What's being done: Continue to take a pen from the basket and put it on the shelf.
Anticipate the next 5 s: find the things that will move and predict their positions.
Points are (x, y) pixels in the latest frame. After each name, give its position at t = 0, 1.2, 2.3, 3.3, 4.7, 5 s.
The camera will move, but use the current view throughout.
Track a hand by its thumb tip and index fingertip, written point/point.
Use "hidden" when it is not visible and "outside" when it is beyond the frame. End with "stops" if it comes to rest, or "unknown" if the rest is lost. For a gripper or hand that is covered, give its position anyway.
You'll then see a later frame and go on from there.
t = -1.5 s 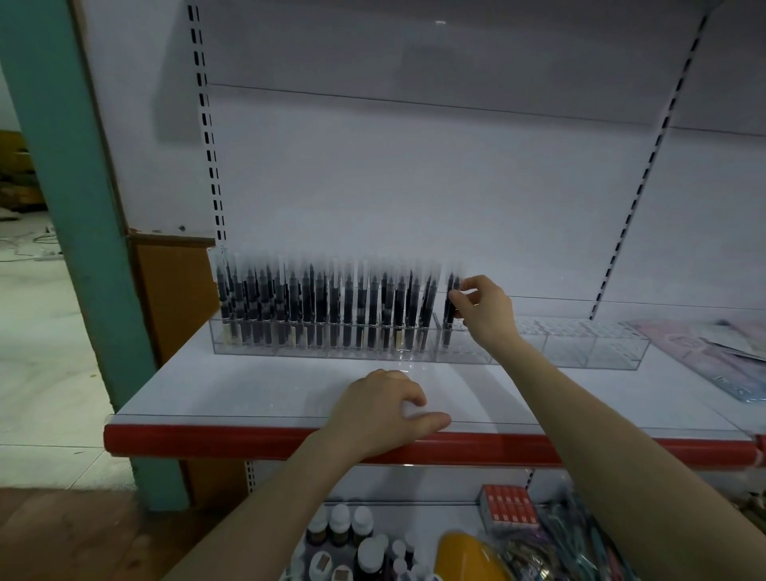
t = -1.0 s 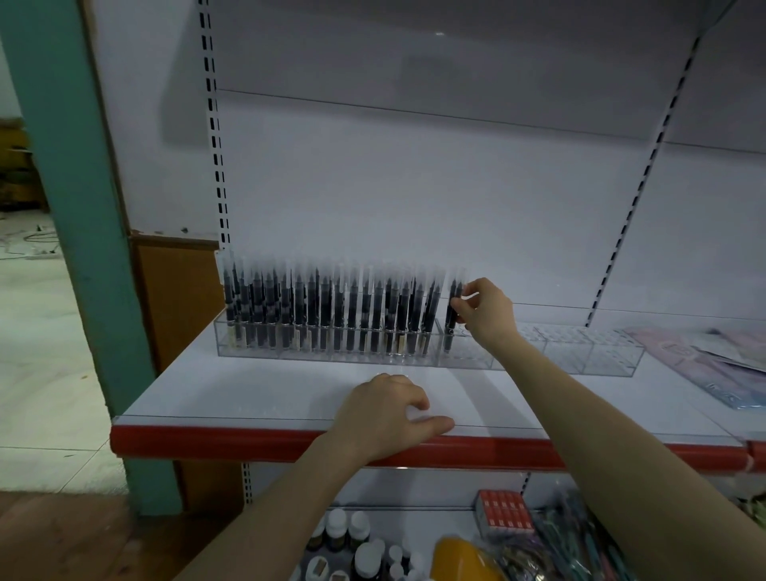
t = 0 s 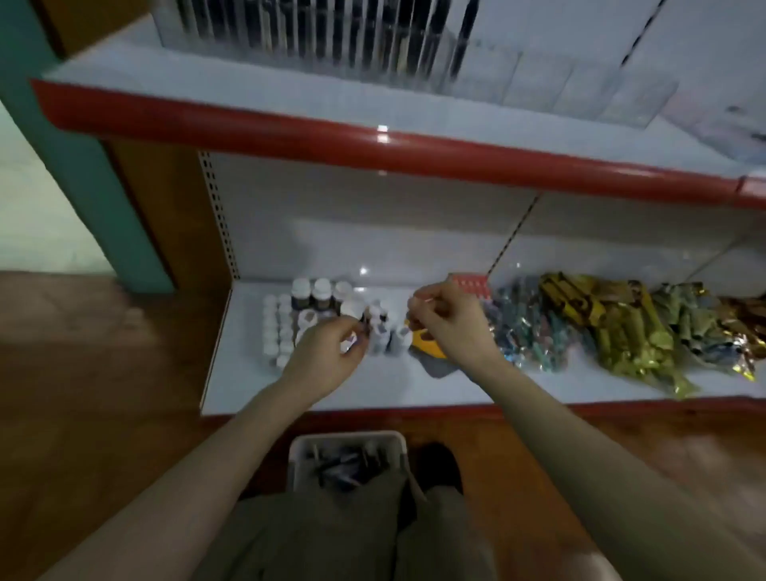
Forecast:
black pen with clear cap: hidden (378, 458) (530, 189) outside outside hidden
black pen with clear cap: hidden hidden (391, 266) outside outside outside
black pen with clear cap: hidden hidden (386, 364) (428, 68) (398, 50) (415, 52)
black pen with clear cap: hidden (351, 462) (412, 244) outside outside outside
left hand: (368, 335)/(363, 328) (352, 477)/(349, 463) (401, 292)/(402, 308) outside outside outside
right hand: (412, 301)/(415, 304) (381, 466)/(382, 463) (528, 183)/(539, 181) outside outside outside

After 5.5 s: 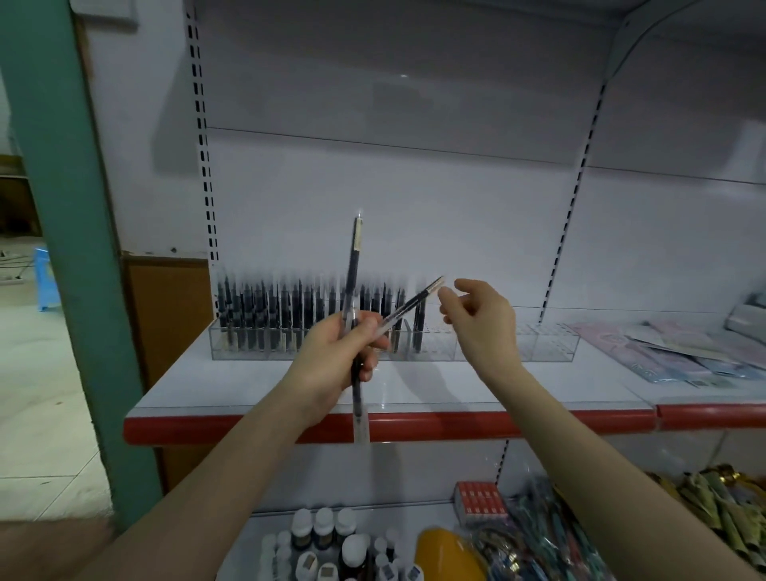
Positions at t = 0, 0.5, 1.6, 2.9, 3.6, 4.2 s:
black pen with clear cap: (405, 309) (442, 294) (428, 311) hidden hidden hidden
black pen with clear cap: (358, 395) (364, 375) (366, 333) (419, 306) (464, 296) (439, 291)
black pen with clear cap: (353, 271) (364, 260) (383, 270) (396, 276) (396, 267) (386, 290)
left hand: (375, 319)/(385, 322) (383, 294)/(392, 307) (375, 295)/(389, 296) (397, 314)/(398, 310) (384, 298)/(390, 295) (391, 321)/(385, 303)
right hand: (444, 285)/(449, 279) (437, 296)/(438, 289) (428, 303)/(430, 303) (455, 260)/(455, 257) (461, 289)/(463, 283) (443, 276)/(444, 277)

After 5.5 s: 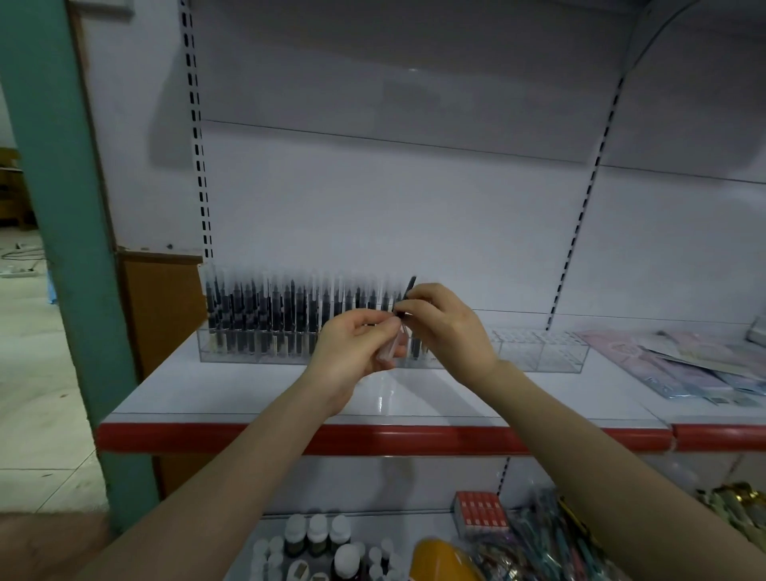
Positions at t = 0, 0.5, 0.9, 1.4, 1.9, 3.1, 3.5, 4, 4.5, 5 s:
black pen with clear cap: (401, 314) (459, 279) (440, 299) (436, 312) (431, 321) hidden hidden hidden hidden hidden
left hand: (395, 316)/(401, 317) (404, 423)/(374, 398) (390, 415)/(374, 397) (390, 416)/(374, 397) (391, 416)/(375, 395) outside outside outside outside outside
right hand: (403, 313)/(398, 301) (458, 282)/(456, 272) (440, 295)/(442, 289) (437, 312)/(440, 318) (432, 321)/(434, 326) outside outside outside outside outside

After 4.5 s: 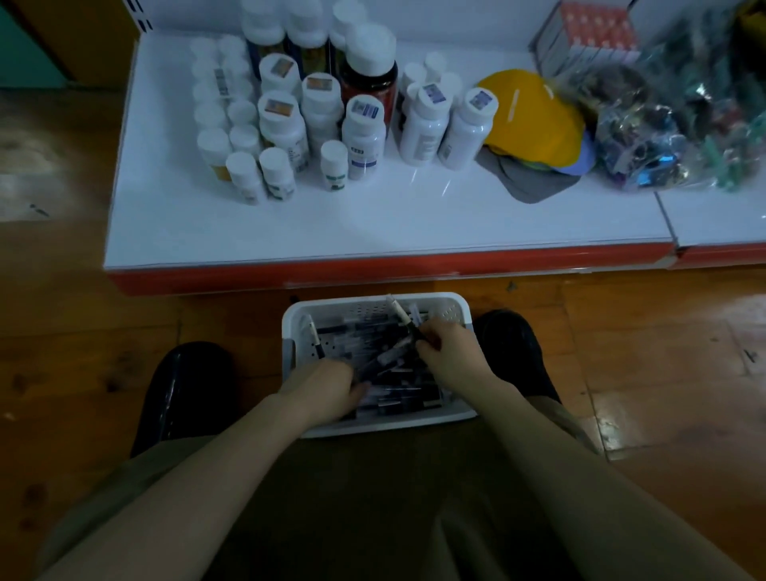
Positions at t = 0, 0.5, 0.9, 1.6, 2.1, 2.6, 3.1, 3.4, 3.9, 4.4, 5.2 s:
black pen with clear cap: (410, 325) outside hidden hidden hidden hidden hidden hidden hidden hidden hidden
left hand: (369, 379)/(351, 386) (362, 234)/(365, 250) unknown
right hand: (420, 337)/(417, 332) (660, 33)/(684, 58) unknown

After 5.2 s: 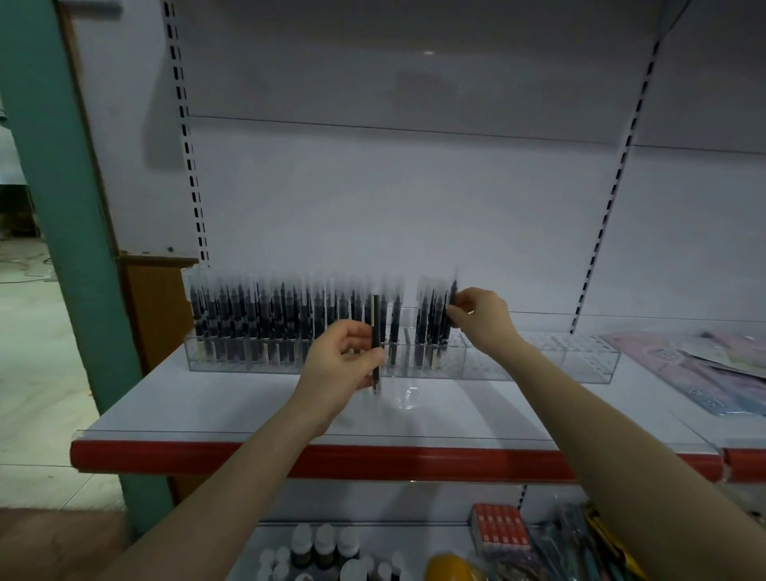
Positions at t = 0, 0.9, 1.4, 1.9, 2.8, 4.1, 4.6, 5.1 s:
black pen with clear cap: (376, 339) (397, 329) (472, 297) (446, 321) (450, 325) hidden hidden hidden
left hand: (383, 346)/(377, 329) (379, 320)/(362, 297) (429, 455)/(404, 423) (416, 443)/(403, 420) (415, 443)/(404, 417) outside outside outside
right hand: (453, 304)/(454, 307) (435, 361)/(436, 361) (484, 264)/(488, 267) (441, 291)/(446, 293) (457, 312)/(473, 307) outside outside outside

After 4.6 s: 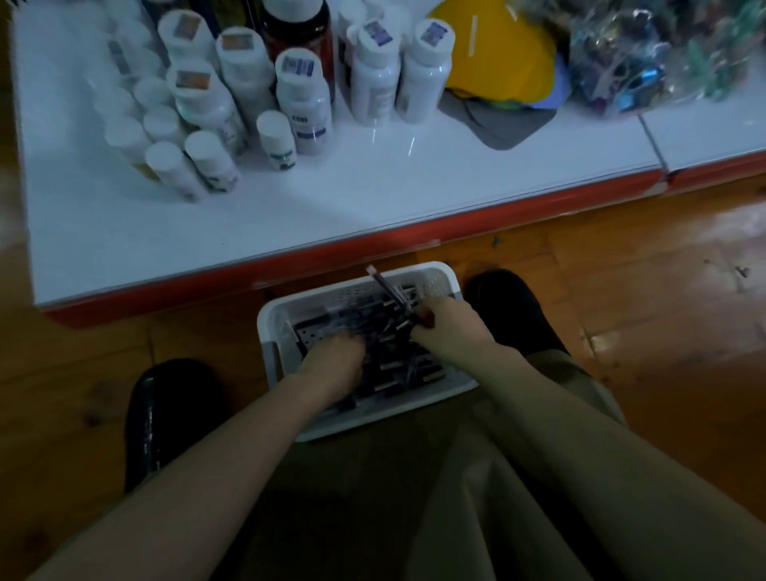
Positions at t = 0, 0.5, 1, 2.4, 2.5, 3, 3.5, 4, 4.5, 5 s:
black pen with clear cap: (396, 296) (552, 30) hidden hidden hidden hidden hidden hidden hidden hidden
bunch of black pens: (359, 347) (392, 264) hidden hidden hidden hidden hidden hidden hidden hidden
left hand: (354, 356)/(357, 345) (367, 312)/(363, 308) unknown
right hand: (413, 324)/(418, 325) (607, 90)/(574, 83) unknown

